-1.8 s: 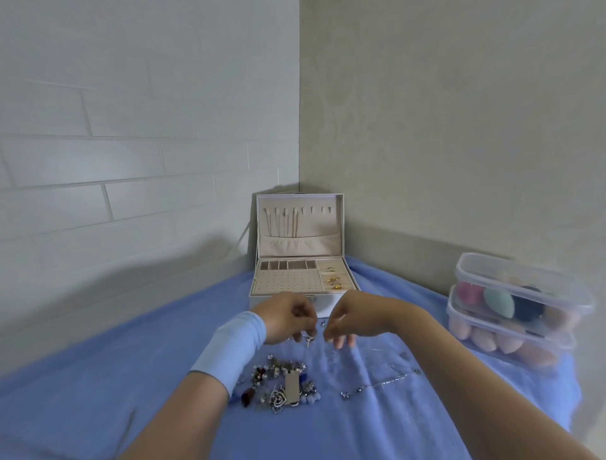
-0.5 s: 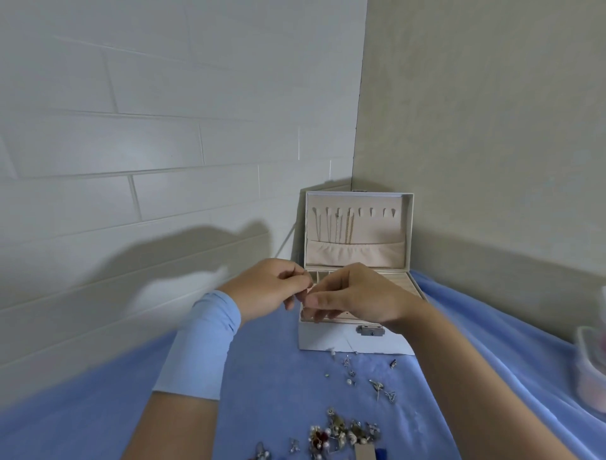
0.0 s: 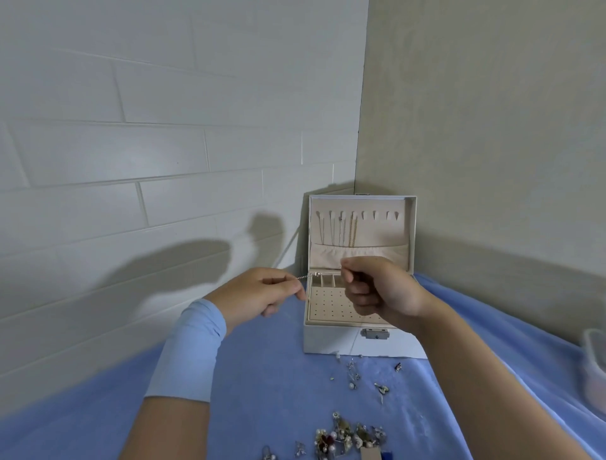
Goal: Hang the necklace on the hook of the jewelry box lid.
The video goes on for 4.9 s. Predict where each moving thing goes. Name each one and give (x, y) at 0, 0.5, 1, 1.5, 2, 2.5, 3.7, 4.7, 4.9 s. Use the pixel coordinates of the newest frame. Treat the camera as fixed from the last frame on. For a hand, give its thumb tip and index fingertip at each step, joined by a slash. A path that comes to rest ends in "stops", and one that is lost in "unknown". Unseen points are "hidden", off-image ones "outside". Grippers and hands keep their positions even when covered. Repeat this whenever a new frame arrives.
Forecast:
thin silver pendant necklace: (317, 275) (314, 275) (351, 271) (366, 235) (363, 232) stops
left hand: (301, 283)/(304, 302) (290, 281)/(295, 296) (352, 286)/(359, 289) (365, 210)/(364, 224) (352, 213)/(344, 222) (366, 229)/(363, 240) (388, 231)/(387, 237) (359, 250)/(352, 249) (364, 249)/(360, 239)
right hand: (343, 263)/(352, 282) (341, 259)/(334, 277) (355, 252)/(352, 268) (381, 206)/(378, 216) (374, 204)/(373, 207) (368, 229)/(365, 238) (367, 250)/(365, 255) (371, 244)/(363, 245) (375, 243)/(364, 240)

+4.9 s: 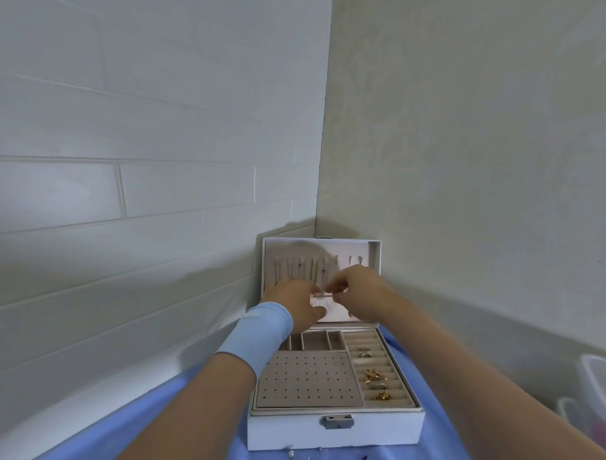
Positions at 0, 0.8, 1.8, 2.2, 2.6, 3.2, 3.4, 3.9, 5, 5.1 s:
silver charm necklace: hidden outside outside (321, 427) (279, 356) (275, 385) (267, 374) (301, 331) (335, 285) (335, 285)
left hand: (325, 304)/(321, 289) outside (369, 451)/outside (308, 387)/(322, 390) (248, 354)/(252, 369) (198, 417)/(212, 402) (257, 366)/(278, 350) (286, 298)/(295, 311) (318, 268)/(314, 285) (320, 278)/(319, 290)
right hand: (338, 294)/(325, 290) outside outside (338, 399)/(340, 421) (308, 334)/(325, 369) (286, 348)/(278, 372) (273, 354)/(267, 381) (317, 298)/(316, 322) (344, 277)/(350, 287) (344, 284)/(347, 295)

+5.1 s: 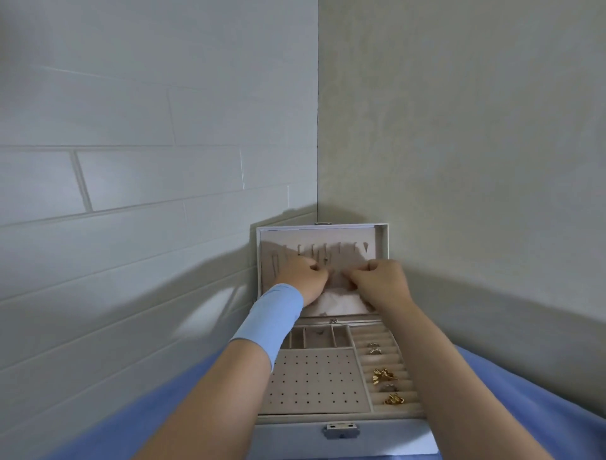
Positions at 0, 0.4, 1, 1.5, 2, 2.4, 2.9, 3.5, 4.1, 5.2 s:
silver charm necklace: (339, 275) (340, 282) (341, 285) (344, 271) (341, 267) stops
gold chain necklace: hidden hidden hidden hidden hidden hidden outside outside outside (265, 357)
left hand: (321, 269)/(320, 282) (323, 305)/(338, 306) (350, 278)/(351, 283) (325, 287)/(331, 285) (338, 294)/(327, 294) (296, 313)/(295, 298) outside outside outside (249, 331)/(247, 347)
right hand: (348, 274)/(352, 286) (340, 273)/(330, 288) (348, 301)/(339, 305) (347, 260)/(345, 270) (348, 288)/(340, 279) (303, 310)/(295, 302) outside outside outside (268, 357)/(271, 372)

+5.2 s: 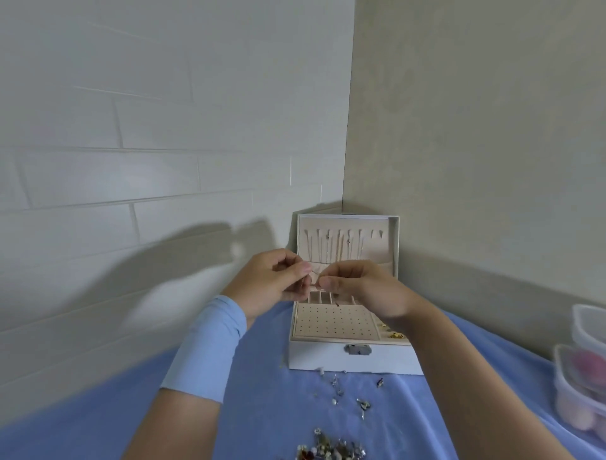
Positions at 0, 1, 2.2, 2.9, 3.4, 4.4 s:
gold chain necklace: (315, 285) (332, 277) (368, 259) (368, 259) (369, 255) (372, 259)
left hand: (307, 268)/(306, 277) (324, 269)/(327, 267) (359, 231)/(359, 243) (350, 239)/(353, 244) (356, 250)/(359, 260) (378, 249)/(381, 256)
right hand: (318, 283)/(320, 291) (339, 271)/(330, 263) (383, 225)/(382, 227) (383, 231)/(381, 236) (370, 251)/(371, 266) (368, 273)/(365, 274)

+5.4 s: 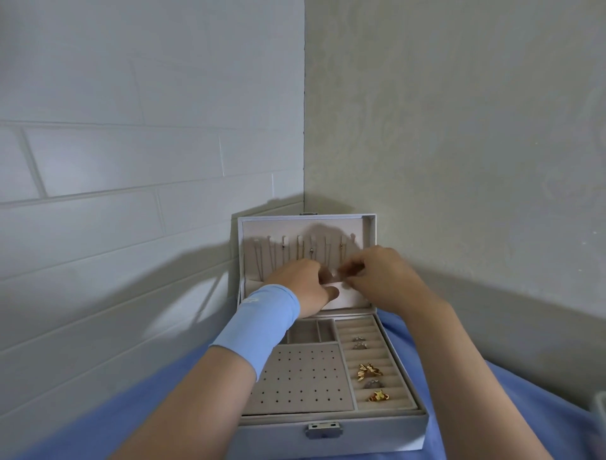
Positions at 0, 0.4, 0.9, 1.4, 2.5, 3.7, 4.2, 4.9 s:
silver butterfly necklace: hidden hidden hidden hidden outside (157, 364) (226, 330) (357, 266)
left hand: (336, 289)/(330, 277) (272, 307)/(269, 302) outside unknown
right hand: (349, 279)/(337, 271) (273, 311)/(267, 318) outside unknown

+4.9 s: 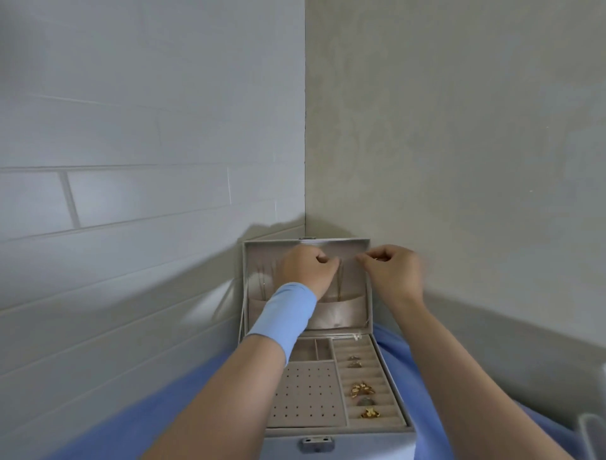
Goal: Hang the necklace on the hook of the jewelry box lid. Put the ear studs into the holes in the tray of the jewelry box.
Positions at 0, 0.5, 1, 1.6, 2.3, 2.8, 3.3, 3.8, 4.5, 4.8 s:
silver butterfly necklace: (352, 287) (352, 288) (353, 300) (353, 297) (354, 281) (353, 274) stops
left hand: (333, 260)/(323, 275) (332, 269)/(323, 280) (357, 299)/(363, 314) (356, 286)/(358, 295) (338, 304)/(340, 300) (344, 307)/(338, 302) (318, 319)/(320, 314) outside outside outside
right hand: (359, 255)/(360, 260) (362, 273)/(362, 280) (348, 279)/(345, 295) (363, 291)/(356, 301) (358, 264)/(352, 271) (359, 296)/(344, 291) (324, 327)/(315, 332) outside outside outside

